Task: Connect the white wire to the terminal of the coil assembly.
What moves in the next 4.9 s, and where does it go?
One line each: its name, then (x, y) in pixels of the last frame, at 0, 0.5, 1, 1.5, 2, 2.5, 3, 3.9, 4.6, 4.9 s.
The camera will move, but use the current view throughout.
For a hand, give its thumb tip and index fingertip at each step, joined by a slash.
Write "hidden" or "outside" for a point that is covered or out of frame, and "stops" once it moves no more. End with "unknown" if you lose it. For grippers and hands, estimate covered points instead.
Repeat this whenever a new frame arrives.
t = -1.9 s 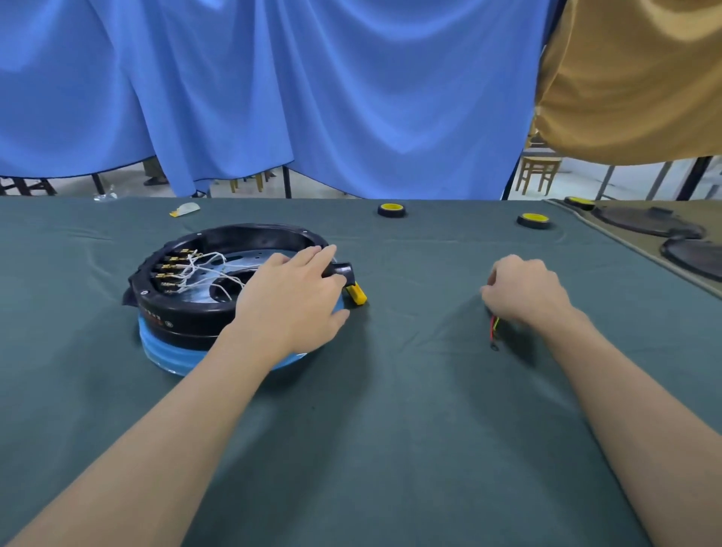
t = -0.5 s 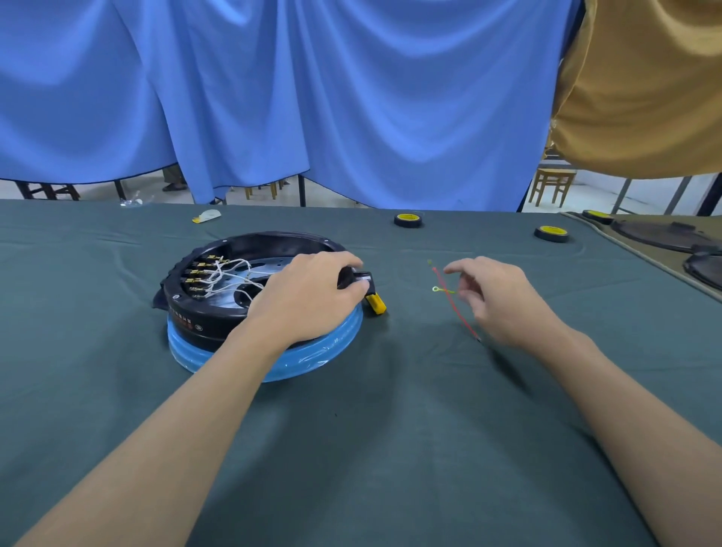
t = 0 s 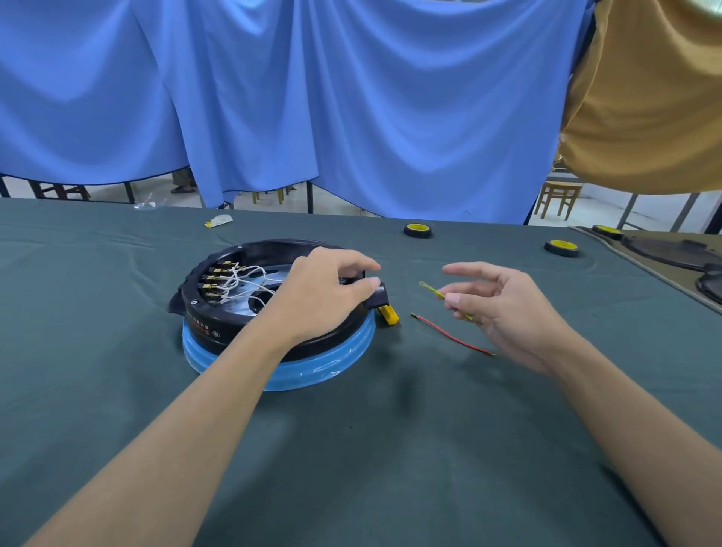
yellow-green wire: (438, 293) (369, 252) (303, 232) (324, 241) (327, 272) (326, 273) (329, 274) (335, 277) stops
left hand: (373, 277)/(380, 267) (355, 255)/(354, 271) (323, 216)/(323, 231) (325, 246)/(327, 251) (333, 280)/(331, 279) (332, 277)/(333, 276) (336, 277)/(337, 278) (335, 275)/(339, 281) stops
right hand: (448, 301)/(444, 274) (392, 256)/(388, 242) (322, 224)/(322, 221) (352, 230)/(347, 242) (350, 251)/(340, 253) (351, 249)/(340, 252) (351, 248)/(339, 250) (354, 251)/(329, 237) stops

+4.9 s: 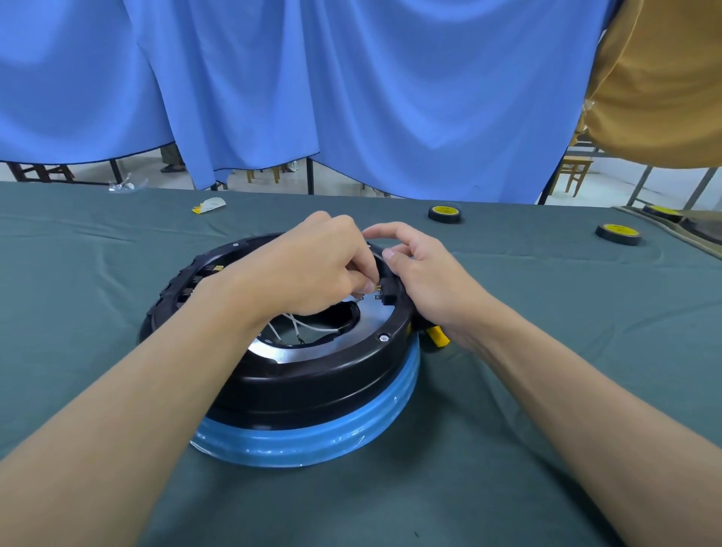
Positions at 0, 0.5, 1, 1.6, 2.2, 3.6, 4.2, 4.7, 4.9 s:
yellow-green wire: (375, 288) (359, 288) (342, 288) (362, 290) (342, 292) stops
red wire: hidden (530, 369) (501, 334) (452, 317) (414, 189) (293, 313) (304, 321) (302, 314) (303, 314)
left hand: (366, 280)/(369, 297) (394, 264)/(406, 274) (375, 283)/(374, 285) (366, 283)/(370, 290) (405, 211)/(409, 194) (354, 300)/(352, 307) (364, 294)/(366, 308) (360, 295)/(363, 303) (360, 292)/(364, 303)
right hand: (389, 247)/(359, 235) (459, 335)/(477, 334) (445, 286)/(457, 295) (390, 277)/(397, 285) (421, 164)/(422, 173) (384, 234)/(380, 222) (372, 242)/(370, 255) stops

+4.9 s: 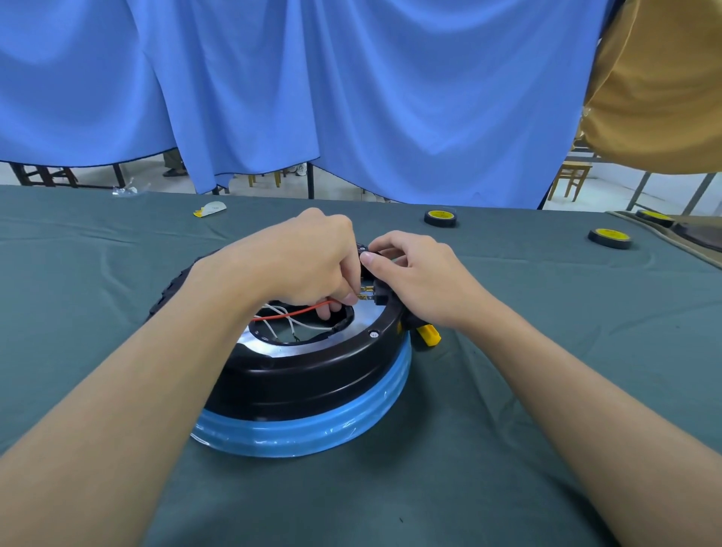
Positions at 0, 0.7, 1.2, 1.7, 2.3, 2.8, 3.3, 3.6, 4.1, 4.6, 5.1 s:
red wire: (298, 312) (301, 331) (291, 326) stops
white wire: hidden hidden (309, 295) (326, 299) (347, 267) (341, 281) (316, 304) (317, 301) (317, 300) (318, 303) (311, 305)
left hand: (353, 293)/(356, 303) (361, 290)/(358, 308) (339, 258)/(328, 267) (335, 283)/(363, 288) (350, 276)/(365, 264) (339, 277)/(362, 274) (341, 288)/(358, 291) (343, 281)/(364, 287) (346, 279)/(361, 286) (345, 279)/(363, 291) (351, 288)/(355, 299)
right hand: (362, 249)/(362, 254) (369, 247)/(362, 232) (375, 244)/(369, 232) (369, 250)/(366, 234) (372, 250)/(366, 232) (369, 268)/(358, 241) (368, 268)/(352, 233) (367, 268)/(352, 235) (368, 268)/(352, 238) (367, 268)/(352, 233) (366, 269)/(353, 228)

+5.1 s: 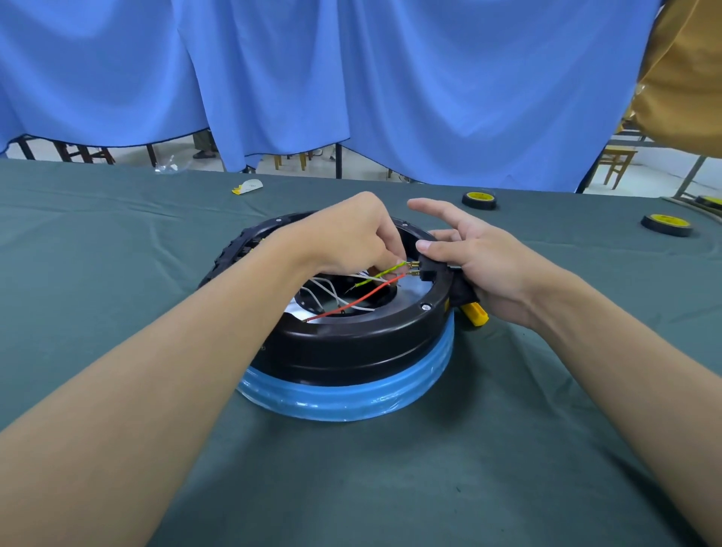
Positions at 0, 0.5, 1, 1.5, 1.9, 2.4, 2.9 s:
white wire: (367, 276) (371, 276) (360, 273) (364, 273) (351, 249) (351, 249) hidden
round black and blue coil assembly: (334, 311) (334, 311) (334, 311) (334, 311) (340, 310) (337, 279) (330, 269)
yellow utility knife: (475, 314) (475, 314) (475, 314) (475, 314) (475, 314) (472, 307) (468, 300)
left hand: (398, 264)/(404, 275) (394, 261)/(411, 268) (396, 260)/(402, 269) (399, 264)/(400, 278) (325, 211)/(312, 232) (290, 238)/(234, 216) (386, 298)/(378, 253)
right hand: (415, 245)/(402, 204) (413, 245)/(397, 184) (413, 246)/(402, 186) (414, 247)/(401, 188) (416, 225)/(408, 218) (389, 316)/(420, 212) (463, 305)/(476, 305)

